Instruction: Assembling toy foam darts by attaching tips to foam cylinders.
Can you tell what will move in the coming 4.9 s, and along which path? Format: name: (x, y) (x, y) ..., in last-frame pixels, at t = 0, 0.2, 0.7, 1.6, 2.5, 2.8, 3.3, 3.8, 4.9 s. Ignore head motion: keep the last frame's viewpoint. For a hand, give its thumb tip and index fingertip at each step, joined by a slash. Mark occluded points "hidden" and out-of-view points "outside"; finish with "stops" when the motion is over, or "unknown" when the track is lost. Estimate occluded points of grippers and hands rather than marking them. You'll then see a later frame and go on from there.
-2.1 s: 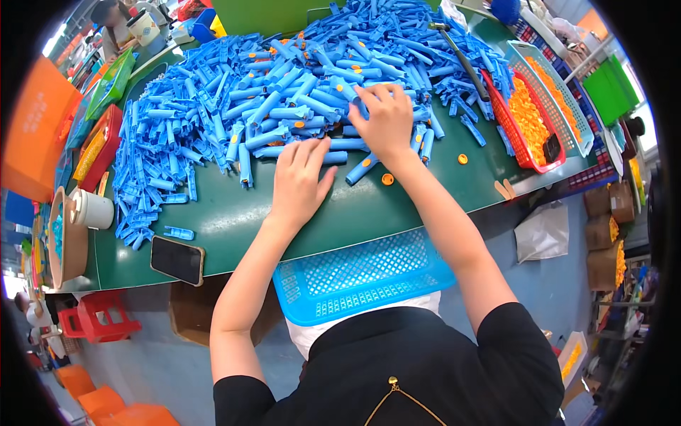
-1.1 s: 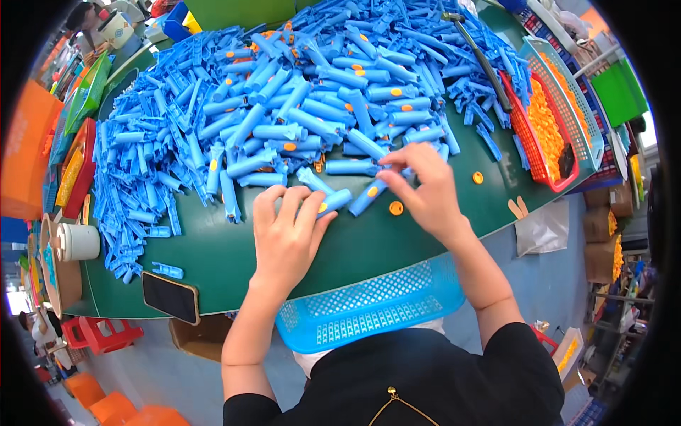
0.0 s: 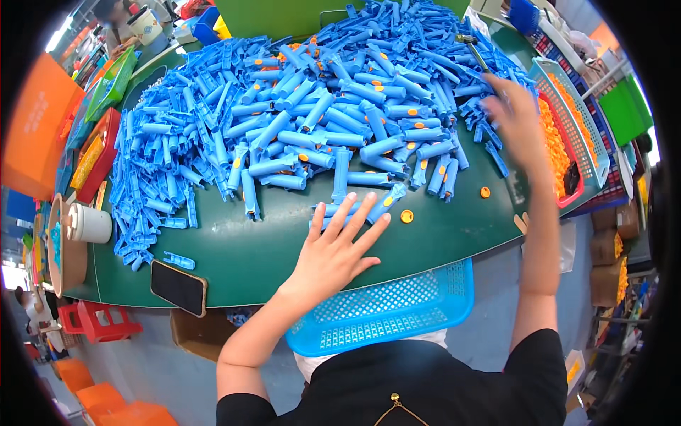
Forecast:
blue toy tube: (386, 202) (386, 202) (386, 202) (386, 202) (386, 202) (386, 202) (380, 202) (368, 249) hidden
handful of orange caps: hidden hidden hidden (567, 133) (350, 144) (356, 150) stops
orange round cap: (406, 216) (406, 216) (406, 216) (406, 216) (406, 216) (406, 216) (400, 210) (407, 211) (375, 263)
left hand: (371, 259)/(384, 214) (321, 200)/(333, 187) (297, 108)/(305, 95) (317, 161)/(322, 146) (395, 232)/(413, 215) (390, 260)/(408, 246) (358, 224)/(360, 206) (376, 255)/(371, 236) (379, 273)/(378, 250)
right hand: (492, 103)/(493, 86) (540, 134)/(543, 128) (532, 138)/(538, 113) (557, 127)/(560, 124) (338, 157)/(339, 143) (366, 137)/(345, 132) (403, 225)/(409, 214) (406, 223)/(410, 211) (379, 274)/(373, 255)

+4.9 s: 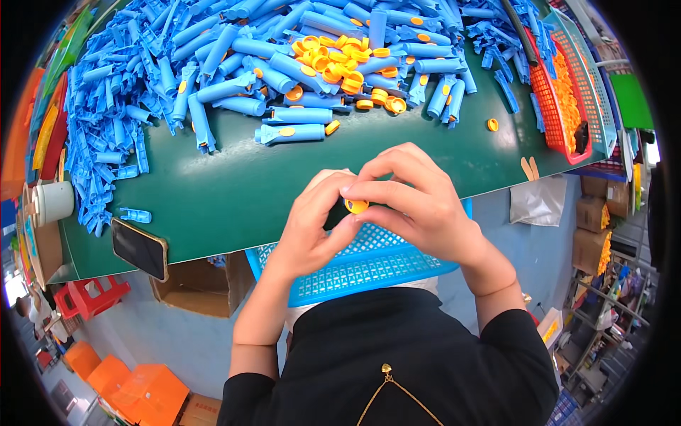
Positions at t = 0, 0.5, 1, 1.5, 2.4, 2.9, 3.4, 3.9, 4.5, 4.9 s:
blue toy tube: (291, 133) (291, 133) (291, 133) (309, 160) (359, 185) (334, 221) (313, 251) stops
blue toy tube: (298, 115) (298, 115) (298, 115) (298, 115) (298, 115) (298, 115) (298, 115) (298, 153) (348, 193) hidden
orange round cap: (356, 203) (359, 207) (383, 248) hidden hidden hidden hidden hidden hidden hidden
orange round cap: hidden hidden (410, 139) (414, 147) (369, 187) (367, 183) (370, 225) hidden hidden hidden
orange round cap: hidden hidden hidden hidden hidden hidden (394, 104) (389, 150) (356, 194) (360, 195)
left hand: (361, 213)/(359, 184) (352, 199)/(366, 198) (367, 223)/(364, 196) (315, 177)/(303, 146) (353, 188)/(377, 175) (363, 181)/(382, 157) (336, 176)/(335, 160) (304, 169)/(292, 137) (348, 204)/(355, 177) (353, 203)/(367, 186)
right hand: (361, 217)/(352, 192) (354, 216)/(355, 195) (409, 143)/(410, 130) (414, 167)/(420, 136) (358, 204)/(380, 176) (370, 178)/(342, 163) (399, 124)/(398, 113) (396, 154)/(390, 142) (363, 211)/(357, 185) (365, 211)/(357, 184)

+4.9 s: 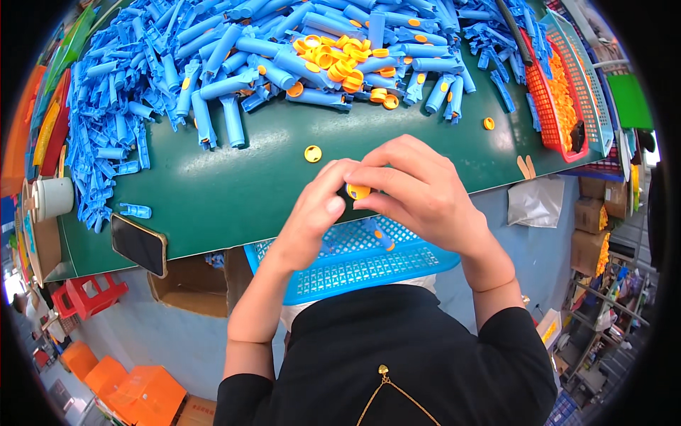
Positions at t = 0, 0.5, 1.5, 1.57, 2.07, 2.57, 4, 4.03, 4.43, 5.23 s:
blue toy tube: (319, 98) (319, 98) (302, 180) (314, 181) (344, 188) (341, 189) hidden hidden hidden hidden
blue toy tube: (303, 68) (303, 68) (303, 68) (303, 68) (303, 68) (303, 68) (356, 189) (356, 190) (350, 192) hidden
orange round cap: (359, 191) (362, 196) (380, 248) (380, 248) (380, 248) hidden hidden hidden hidden hidden
orange round cap: hidden hidden (370, 149) (370, 149) (352, 190) (348, 191) hidden hidden hidden hidden
orange round cap: hidden hidden hidden hidden hidden (379, 204) (378, 194) (374, 195) (359, 194) (363, 192)
left hand: (352, 197)/(366, 182) (357, 195)/(369, 186) (328, 184)/(304, 164) (340, 189)/(321, 169) (349, 197)/(348, 172) (346, 200)/(345, 172) (356, 198)/(350, 177) (355, 199)/(350, 178) (355, 198)/(351, 178) (358, 187)/(366, 183)
right hand: (364, 206)/(356, 178) (363, 211)/(352, 185) (381, 155)/(387, 141) (376, 156)/(385, 139) (353, 202)/(351, 177) (356, 200)/(348, 179) (369, 206)/(383, 184) (367, 206)/(381, 183) (362, 203)/(369, 183) (361, 201)/(374, 183)

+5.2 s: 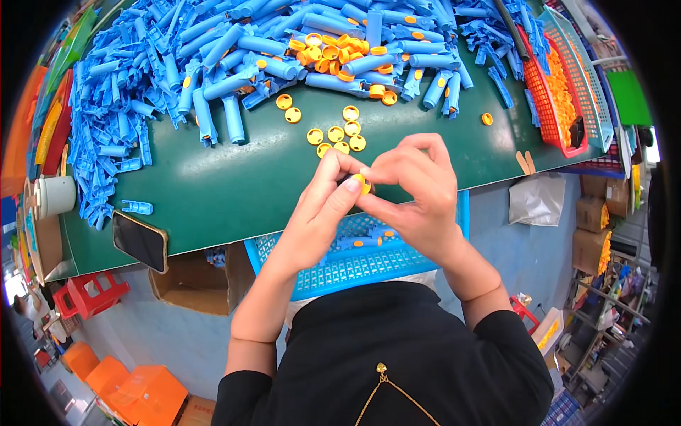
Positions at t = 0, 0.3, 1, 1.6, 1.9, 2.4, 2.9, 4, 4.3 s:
blue toy tube: (234, 119) (234, 119) (233, 118) (361, 178) (373, 179) (370, 179) hidden (302, 214) (323, 205)
orange round cap: hidden hidden (355, 121) (392, 134) (399, 155) (380, 178) (382, 179) (292, 188) (316, 192)
left hand: (356, 180)/(365, 177) (356, 181)/(367, 168) (244, 125)/(219, 127) (372, 182)/(361, 167) (383, 189)/(376, 167) (375, 188)/(378, 165) (380, 168)/(393, 179) (274, 138)/(327, 160) (299, 160)/(327, 158)
right hand: (360, 195)/(372, 176) (364, 168)/(329, 155) (356, 139)/(357, 121) (400, 137)/(398, 120) (399, 159)/(399, 136) (387, 187)/(387, 167) (390, 187)/(392, 168) (366, 142)/(363, 120) (346, 211)/(343, 172)

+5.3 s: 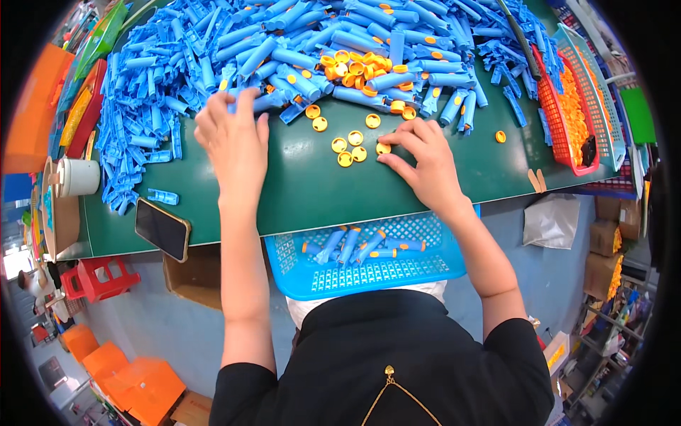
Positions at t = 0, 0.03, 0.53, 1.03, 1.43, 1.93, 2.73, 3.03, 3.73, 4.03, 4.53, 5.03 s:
blue toy tube: (262, 103) (261, 104) (343, 194) hidden hidden hidden (364, 213) (373, 217) hidden hidden hidden hidden
blue toy tube: hidden hidden (287, 92) (287, 92) (287, 92) (287, 92) (287, 92) (278, 97) (341, 169) (358, 184) (372, 194) (372, 202)
orange round cap: (383, 148) (385, 149) (380, 186) (367, 193) (369, 192) (369, 192) (374, 204) (388, 208) hidden hidden hidden hidden
orange round cap: hidden hidden (373, 123) (373, 123) (373, 123) (373, 123) (373, 123) (377, 134) (400, 146) (403, 156) (383, 198) (380, 203)
left hand: (259, 115)/(250, 98) (260, 115)/(251, 98) (358, 196)/(346, 183) (369, 198)/(369, 178) (360, 201)/(371, 181) (361, 181)/(384, 178) (357, 176)/(365, 189) (288, 112)/(288, 95) (333, 177)/(324, 149) (349, 201)/(351, 178) (376, 207)/(371, 185) (381, 211)/(368, 196)
right hand: (386, 159)/(389, 138) (386, 161)/(390, 140) (376, 203)/(378, 174) (365, 205)/(371, 183) (365, 204)/(378, 181) (375, 176)/(347, 166) (381, 133)/(380, 119) (384, 139)/(386, 132) (401, 158)/(403, 142) (404, 165)/(408, 147) (378, 211)/(391, 186) (371, 217)/(392, 198)

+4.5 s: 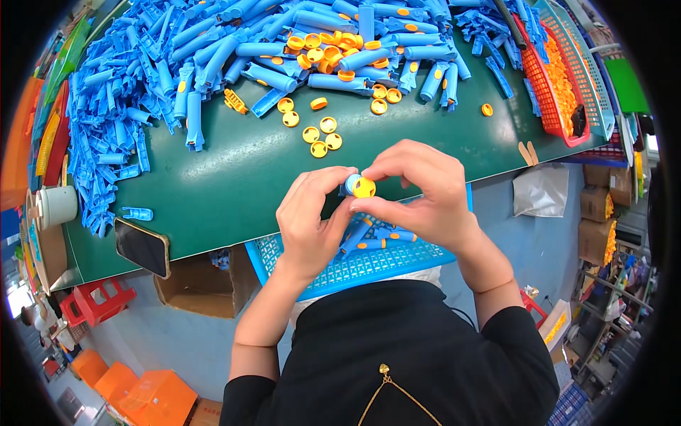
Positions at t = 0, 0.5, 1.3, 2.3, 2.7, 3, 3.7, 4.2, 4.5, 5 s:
blue toy tube: (352, 184) (353, 192) (351, 195) hidden hidden (361, 186) (355, 238) (355, 238) (355, 238) hidden
blue toy tube: (194, 119) (194, 119) (194, 119) (194, 119) (194, 119) (194, 119) (194, 119) (199, 112) (261, 157) hidden
orange round cap: (364, 189) (361, 194) (359, 197) (357, 197) (350, 191) (383, 172) (367, 217) hidden hidden hidden
orange round cap: hidden hidden hidden hidden hidden hidden (336, 140) (344, 144) (350, 143) (330, 191)
left hand: (358, 196)/(349, 174) (364, 200)/(347, 186) (363, 198)/(346, 185) (355, 198)/(373, 189) (350, 194)/(374, 182) (367, 205)/(359, 170) (294, 191)/(277, 177) (209, 117)/(188, 118) (272, 168)/(258, 149) (336, 201)/(331, 174)
right hand: (360, 203)/(371, 174) (353, 210)/(374, 187) (362, 209)/(371, 191) (367, 202)/(368, 180) (356, 180)/(326, 176) (394, 160)/(358, 161) (368, 182)/(364, 164) (349, 157)/(351, 141) (353, 154)/(355, 134) (338, 202)/(333, 180)

